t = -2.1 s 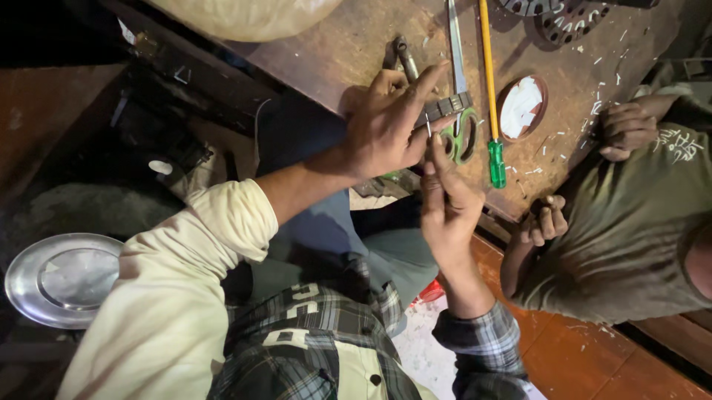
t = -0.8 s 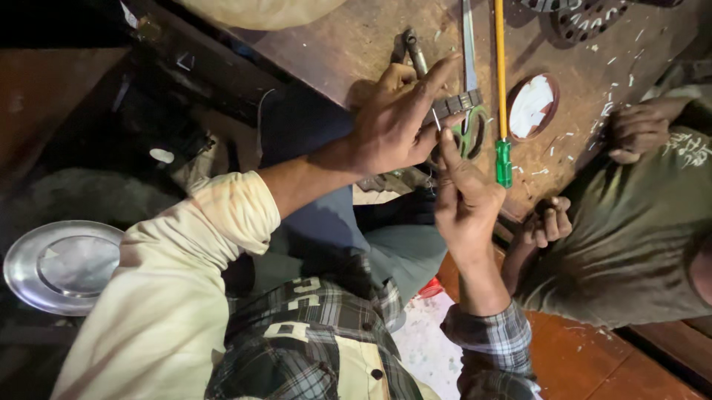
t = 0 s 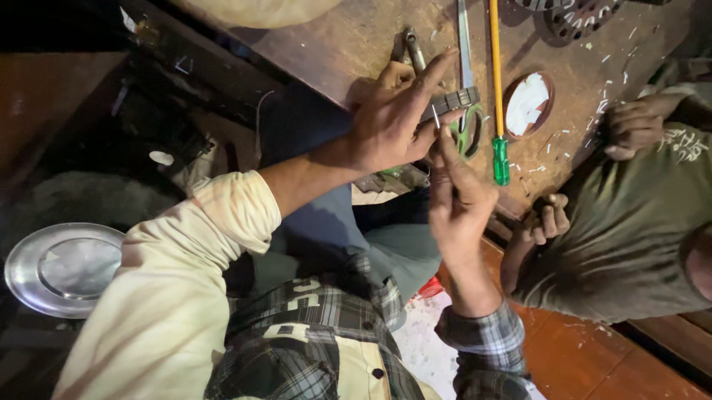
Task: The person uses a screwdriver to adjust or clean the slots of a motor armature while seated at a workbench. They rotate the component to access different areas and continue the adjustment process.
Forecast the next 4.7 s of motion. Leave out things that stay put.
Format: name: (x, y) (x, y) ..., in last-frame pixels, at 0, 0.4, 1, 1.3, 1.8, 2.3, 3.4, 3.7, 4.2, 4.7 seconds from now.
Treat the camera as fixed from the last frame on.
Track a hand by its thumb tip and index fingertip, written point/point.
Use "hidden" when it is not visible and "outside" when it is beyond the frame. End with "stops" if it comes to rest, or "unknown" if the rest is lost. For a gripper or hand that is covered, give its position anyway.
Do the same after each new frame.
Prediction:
slotted motor armature with shaft: (444, 103) (436, 122) (447, 155) (452, 160) (452, 167) (441, 159) (397, 97) (401, 101) (398, 106) (388, 114)
small green-handled screwdriver: (438, 130) (463, 167) (448, 202) (452, 199) (451, 226) (441, 238) (447, 194) (459, 196) (444, 193) (452, 222)
left hand: (453, 119)/(438, 59) (453, 136)/(444, 80) (436, 170)/(457, 137) (440, 175)/(466, 153) (431, 178)/(449, 171) (437, 182)/(446, 185) (379, 142)/(402, 69) (386, 143)/(409, 77) (385, 144)/(405, 83) (376, 150)/(393, 92)
right hand: (439, 164)/(446, 130) (463, 196)/(468, 164) (436, 227)/(447, 200) (436, 222)/(447, 197) (433, 237)/(443, 210) (420, 243)/(426, 217) (394, 173)/(399, 147) (400, 167)/(411, 144) (394, 169)/(393, 144) (400, 194)/(411, 171)

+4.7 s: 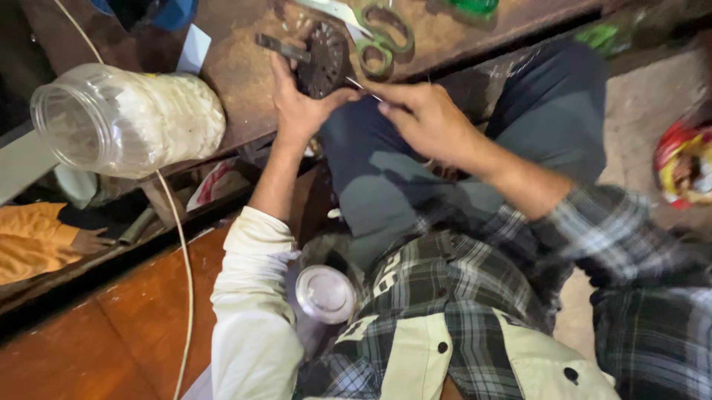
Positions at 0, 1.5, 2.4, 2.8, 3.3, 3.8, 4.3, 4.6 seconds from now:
slotted motor armature with shaft: (322, 59) (307, 96) (339, 134) (350, 140) (375, 144) (377, 161) (353, 187) (349, 212)
small green-handled screwdriver: (378, 100) outside stops
long yellow screwdriver with green handle: (474, 6) (493, 102) (512, 112) (518, 113) (528, 124) (519, 126) (470, 147) (462, 157)
left hand: (358, 93)/(299, 41) (280, 153)/(301, 64) (329, 207)/(326, 80) (336, 213)/(340, 87) (347, 225)/(363, 79) (359, 244)/(361, 97) (340, 267)/(318, 124) (338, 298)/(309, 152)
right hand: (389, 111)/(368, 82) (542, 169)/(542, 132) (566, 167)/(562, 136) (572, 165)/(572, 136) (581, 174)/(581, 147) (577, 180)/(565, 146) (531, 177)/(527, 157) (515, 174)/(516, 161)

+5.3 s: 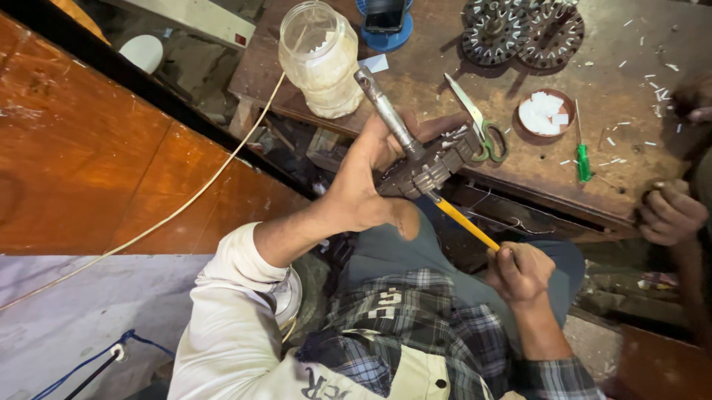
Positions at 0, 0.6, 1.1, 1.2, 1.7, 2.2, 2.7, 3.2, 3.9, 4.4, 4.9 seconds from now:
slotted motor armature with shaft: (428, 167) (414, 171) (413, 177) (413, 176) (406, 169) (392, 170) (384, 174) (386, 128) (426, 111) (438, 108) (438, 108)
long yellow screwdriver with green handle: (469, 227) (452, 227) (457, 223) (456, 222) (451, 215) (445, 215) (446, 216) (433, 197) (445, 170) stops
left hand: (404, 235)/(419, 123) (385, 235)/(408, 131) (387, 233)/(413, 135) (389, 232)/(415, 133) (395, 213)/(400, 133) (392, 233)/(384, 142) (379, 251)/(369, 132) (394, 154)/(389, 100) (438, 92)/(444, 100) (452, 91)/(428, 68) (443, 84)/(438, 79)
right hand: (496, 245)/(502, 244) (465, 254)/(464, 246) (468, 249)/(463, 241) (468, 249)/(463, 242) (458, 239)/(455, 232) (457, 230)/(458, 226) (464, 220)/(467, 216) (449, 229)/(449, 227) (456, 219)/(451, 222) (456, 214)/(447, 223) (454, 213)/(448, 222)

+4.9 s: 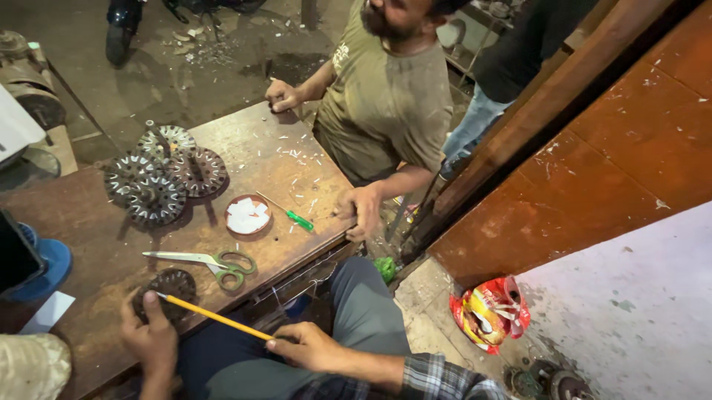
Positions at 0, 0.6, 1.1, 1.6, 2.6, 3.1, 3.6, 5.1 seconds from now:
left hand: (148, 279)/(141, 276) (141, 283)/(141, 281) (133, 289)/(136, 285) (129, 290)/(133, 284) (129, 287)/(136, 285) (130, 287)/(132, 283) (130, 284)/(133, 280) (128, 281)/(133, 279)
right hand: (270, 346)/(274, 354) (268, 339)/(264, 348) (255, 356)/(248, 350) (252, 359)/(246, 345) (252, 350)/(250, 334) (252, 348)/(249, 332) (251, 345)/(249, 331) (245, 345)/(246, 330)

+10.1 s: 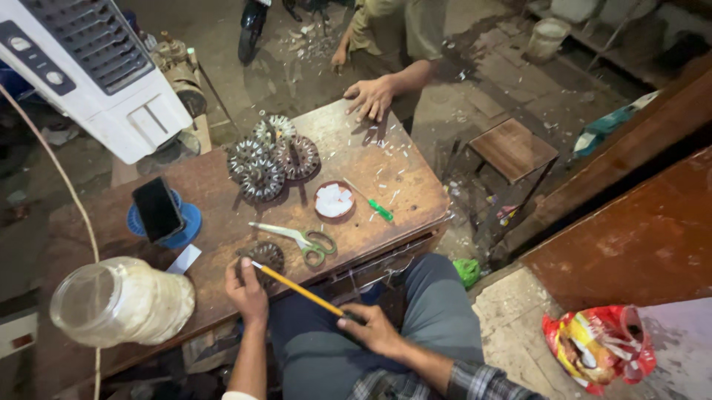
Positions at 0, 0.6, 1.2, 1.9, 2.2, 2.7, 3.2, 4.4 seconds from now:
long yellow screwdriver with green handle: (307, 294) (300, 296) (320, 298) (318, 293) (317, 293) (314, 292) (311, 295) (357, 295)
left hand: (242, 251)/(247, 248) (243, 249)/(253, 251) (261, 252)/(253, 251) (266, 248)/(256, 248) (262, 248)/(251, 245) (262, 249)/(254, 243) (262, 246)/(254, 244) (271, 265)/(254, 267)
right hand: (333, 319)/(333, 308) (339, 324)/(337, 312) (360, 336)/(352, 312) (349, 324)/(342, 301) (345, 329)/(337, 303) (341, 327)/(333, 300) (329, 321)/(321, 293) (397, 330)/(386, 315)

